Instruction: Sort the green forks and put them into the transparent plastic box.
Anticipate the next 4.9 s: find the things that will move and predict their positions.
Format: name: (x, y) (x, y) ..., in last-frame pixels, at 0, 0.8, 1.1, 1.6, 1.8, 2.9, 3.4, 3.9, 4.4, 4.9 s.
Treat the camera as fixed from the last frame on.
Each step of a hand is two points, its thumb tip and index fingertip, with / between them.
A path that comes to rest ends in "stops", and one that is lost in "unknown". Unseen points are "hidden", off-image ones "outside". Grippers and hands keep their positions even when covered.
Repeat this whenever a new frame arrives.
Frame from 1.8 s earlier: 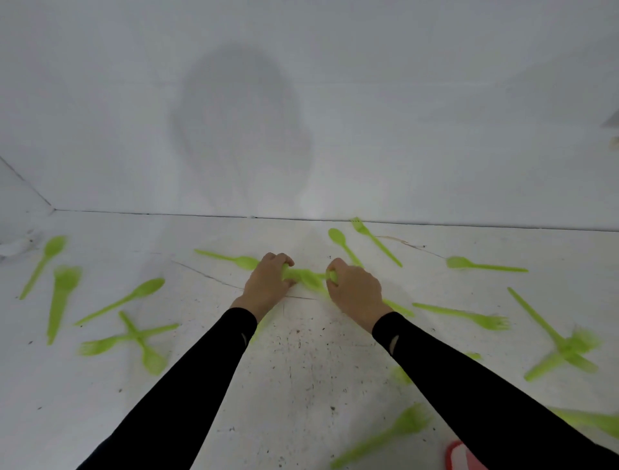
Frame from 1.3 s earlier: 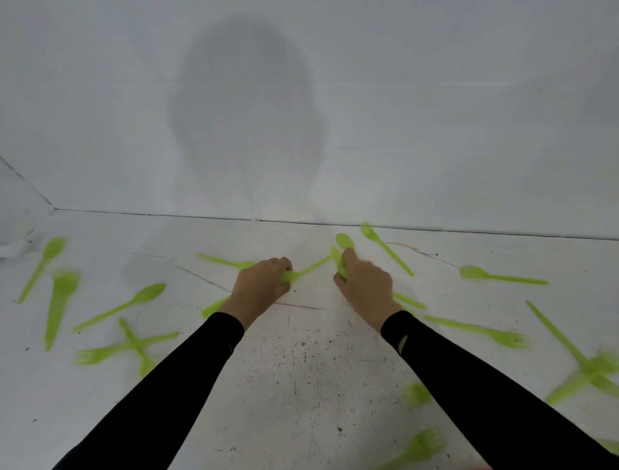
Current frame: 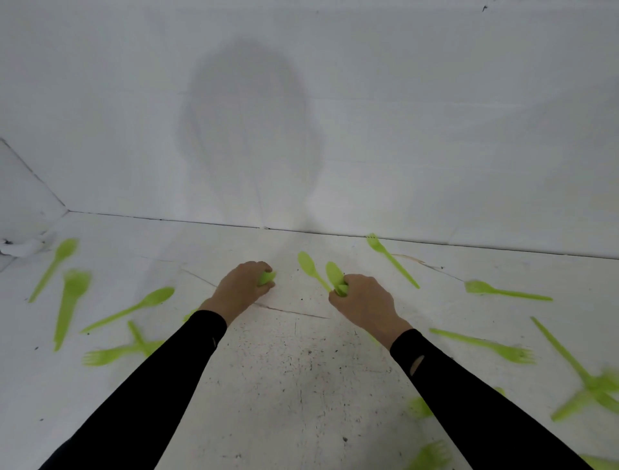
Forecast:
stack of green plastic spoons: (251, 286) (302, 354) (319, 356) (391, 427) (383, 432) outside outside outside (17, 334) outside
green plastic spoon: (338, 279) (316, 334) (331, 358) (398, 366) (425, 368) (188, 399) (68, 456) hidden hidden hidden
green plastic spoon: (132, 309) (132, 309) (132, 309) (132, 309) (132, 309) (132, 309) (132, 309) (132, 309) (134, 312) (81, 264)
green plastic spoon: (54, 266) (54, 266) (54, 266) (54, 266) (54, 266) (54, 266) (54, 266) (54, 266) (55, 262) (70, 263)
left hand: (274, 284)/(268, 274) (287, 286)/(280, 290) (304, 301)/(302, 288) (399, 345)/(382, 333) (365, 350)/(360, 335) (139, 399)/(152, 374) (25, 417)/(29, 385) outside (30, 275)/(30, 277) (40, 280)/(32, 281)
right hand: (334, 290)/(348, 297) (308, 345)/(329, 349) (321, 365)/(349, 370) (383, 373)/(362, 340) (389, 373)/(379, 342) (151, 379)/(161, 354) (94, 332)/(106, 328) (146, 317)/(146, 310) (169, 313)/(153, 298) (63, 270)/(68, 266)

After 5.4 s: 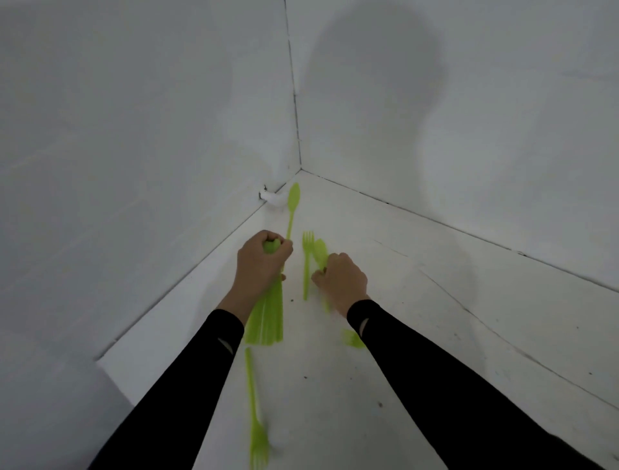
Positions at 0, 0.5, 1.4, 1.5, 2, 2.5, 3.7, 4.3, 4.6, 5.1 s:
stack of green plastic spoons: (266, 300) (382, 399) hidden hidden hidden hidden outside stops
green plastic spoon: (328, 296) (473, 312) hidden hidden hidden hidden hidden hidden hidden hidden
green plastic spoon: (292, 213) (426, 248) hidden hidden hidden hidden hidden hidden hidden hidden
green plastic spoon: (323, 266) (431, 287) hidden hidden hidden hidden hidden hidden hidden hidden
left hand: (292, 242)/(285, 246) (433, 319)/(422, 321) unknown
right hand: (320, 268)/(330, 269) (440, 270)/(430, 275) unknown

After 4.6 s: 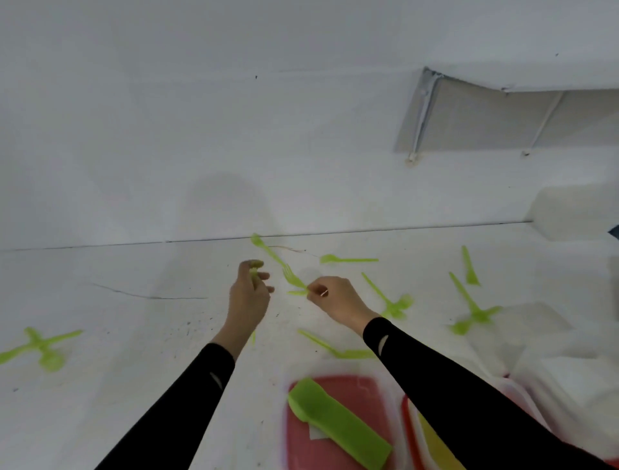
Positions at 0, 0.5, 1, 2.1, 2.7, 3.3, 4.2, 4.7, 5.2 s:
stack of green plastic forks: hidden (362, 269) (401, 282) (397, 267) (386, 297) (398, 294) (278, 258) (269, 258) (364, 274)
green plastic fork: (270, 251) (270, 251) (270, 251) (270, 251) (270, 251) (270, 251) (270, 251) (272, 250) (364, 237)
green plastic fork: (348, 260) (348, 260) (348, 260) (348, 260) (348, 260) (348, 260) (348, 260) (358, 252) (399, 254)
green plastic fork: (475, 320) (475, 320) (469, 326) (478, 315) (469, 285) (485, 261) (376, 252) hidden hidden
green plastic fork: (468, 297) (468, 297) (468, 297) (472, 297) (442, 281) (485, 261) (377, 253) hidden hidden
left hand: (253, 278)/(263, 267) (361, 242)/(371, 241) (411, 260)/(412, 262) (410, 254)/(412, 254) (400, 309)/(399, 303) (416, 295)/(407, 291) (291, 241)/(286, 253) (278, 253)/(267, 254) (369, 240)/(371, 247)
right hand: (311, 294)/(310, 294) (391, 266)/(385, 263) (472, 324)/(460, 316) (469, 310)/(482, 304) (463, 283)/(462, 287) (489, 261)/(483, 263) (373, 253)/(367, 244) (347, 258)/(348, 252) (387, 239)/(386, 254)

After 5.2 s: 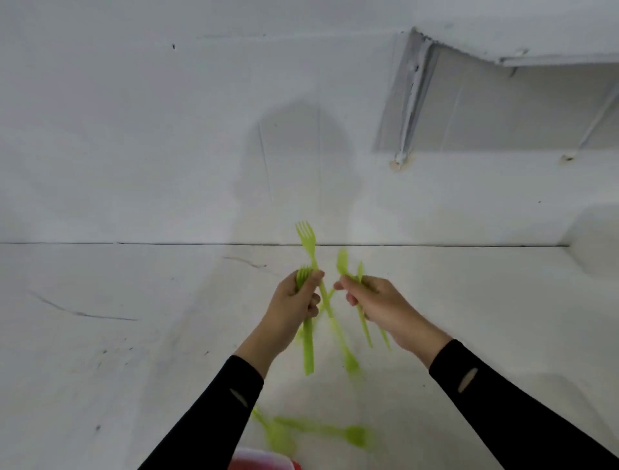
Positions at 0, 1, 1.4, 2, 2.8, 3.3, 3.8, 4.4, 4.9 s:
stack of green plastic forks: (307, 320) (326, 364) (338, 369) (334, 374) (311, 353) (282, 395) (277, 391) (316, 379) (320, 375)
green plastic fork: (356, 298) (367, 359) (352, 345) hidden hidden hidden hidden hidden hidden
green plastic fork: (324, 429) (324, 429) (324, 429) (324, 429) (324, 429) (324, 429) (342, 422) (355, 332) (340, 372)
green plastic fork: (271, 429) (271, 429) (271, 429) (271, 429) (271, 429) (273, 430) (297, 407) hidden hidden
left hand: (320, 274)/(322, 282) (314, 307)/(326, 334) (333, 315)/(350, 341) (334, 316)/(344, 333) (302, 303)/(305, 313) (286, 436)/(290, 408) (285, 409)/(286, 392) (324, 322)/(323, 334) (296, 313)/(333, 328)
right hand: (342, 276)/(339, 295) (360, 351)/(358, 332) (342, 339)/(342, 338) (353, 337)/(342, 327) (367, 332)/(347, 322) (345, 348)/(344, 345) (336, 438)/(340, 417) (339, 333)/(346, 327) (326, 369)/(323, 351)

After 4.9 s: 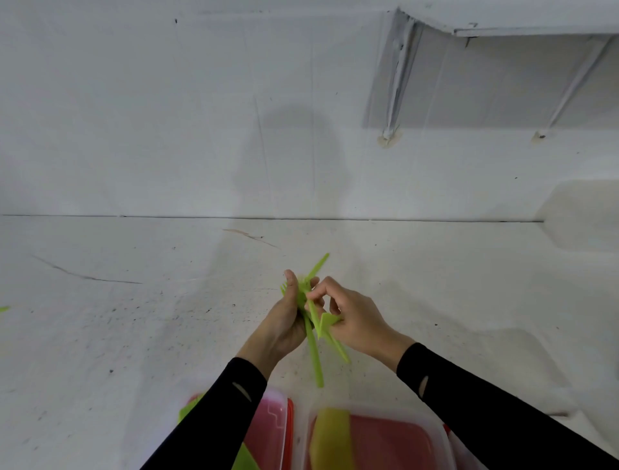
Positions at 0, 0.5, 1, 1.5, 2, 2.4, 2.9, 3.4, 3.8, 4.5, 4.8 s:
stack of green plastic forks: (309, 325) (283, 311) (285, 310) (295, 324) (291, 322) (305, 316) (302, 320) (310, 324) (298, 313) (282, 302) (277, 289)
green plastic fork: (313, 271) (313, 271) (327, 259) (305, 278) hidden hidden hidden hidden hidden hidden hidden
left hand: (289, 270)/(322, 286) (263, 268)/(270, 279) (261, 268)/(276, 277) (288, 272)/(301, 280) (273, 270)/(284, 280) (279, 270)/(296, 278) (291, 273)/(301, 275) (305, 279)/(316, 275) (280, 269)/(291, 270) (271, 263)/(275, 267) (277, 282)/(274, 286)
right hand: (314, 316)/(312, 299) (339, 291)/(314, 274) (329, 266)/(325, 269) (311, 283)/(307, 276) (286, 317)/(284, 294) (293, 314)/(293, 285) (302, 307)/(297, 292) (320, 287)/(327, 309) (308, 293)/(296, 287) (280, 331)/(275, 284) (286, 314)/(285, 281)

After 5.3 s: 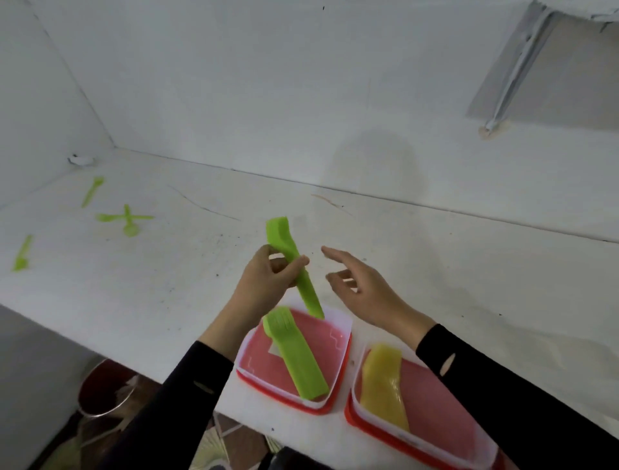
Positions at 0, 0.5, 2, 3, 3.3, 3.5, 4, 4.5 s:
stack of green plastic forks: (295, 266) (314, 337) hidden hidden hidden hidden hidden (234, 363)
green plastic fork: (93, 191) (93, 191) (93, 191) (77, 191) (49, 195) (81, 212) (151, 276) (221, 323)
green plastic fork: (124, 217) (124, 217) (121, 208) (83, 185) (65, 188) (81, 195) (144, 194) (251, 341)
green plastic fork: (130, 221) (130, 221) hidden hidden (94, 218) (109, 227) (161, 215) hidden
green plastic fork: (23, 254) (23, 254) outside (11, 197) (2, 189) (10, 181) (42, 246) (122, 349)
left hand: (306, 256)/(294, 257) (309, 351)/(306, 326) (38, 255)/(50, 246) (52, 229)/(59, 225) (31, 191)/(43, 188) (57, 188)/(68, 183) (153, 223)/(157, 241) (234, 280)/(244, 280)
right hand: (328, 275)/(322, 247) (334, 256)/(325, 237) (121, 208)/(126, 207) (81, 196)/(83, 195) (46, 193)/(50, 198) (67, 197)/(69, 205) (132, 197)/(114, 194) (248, 328)/(212, 300)

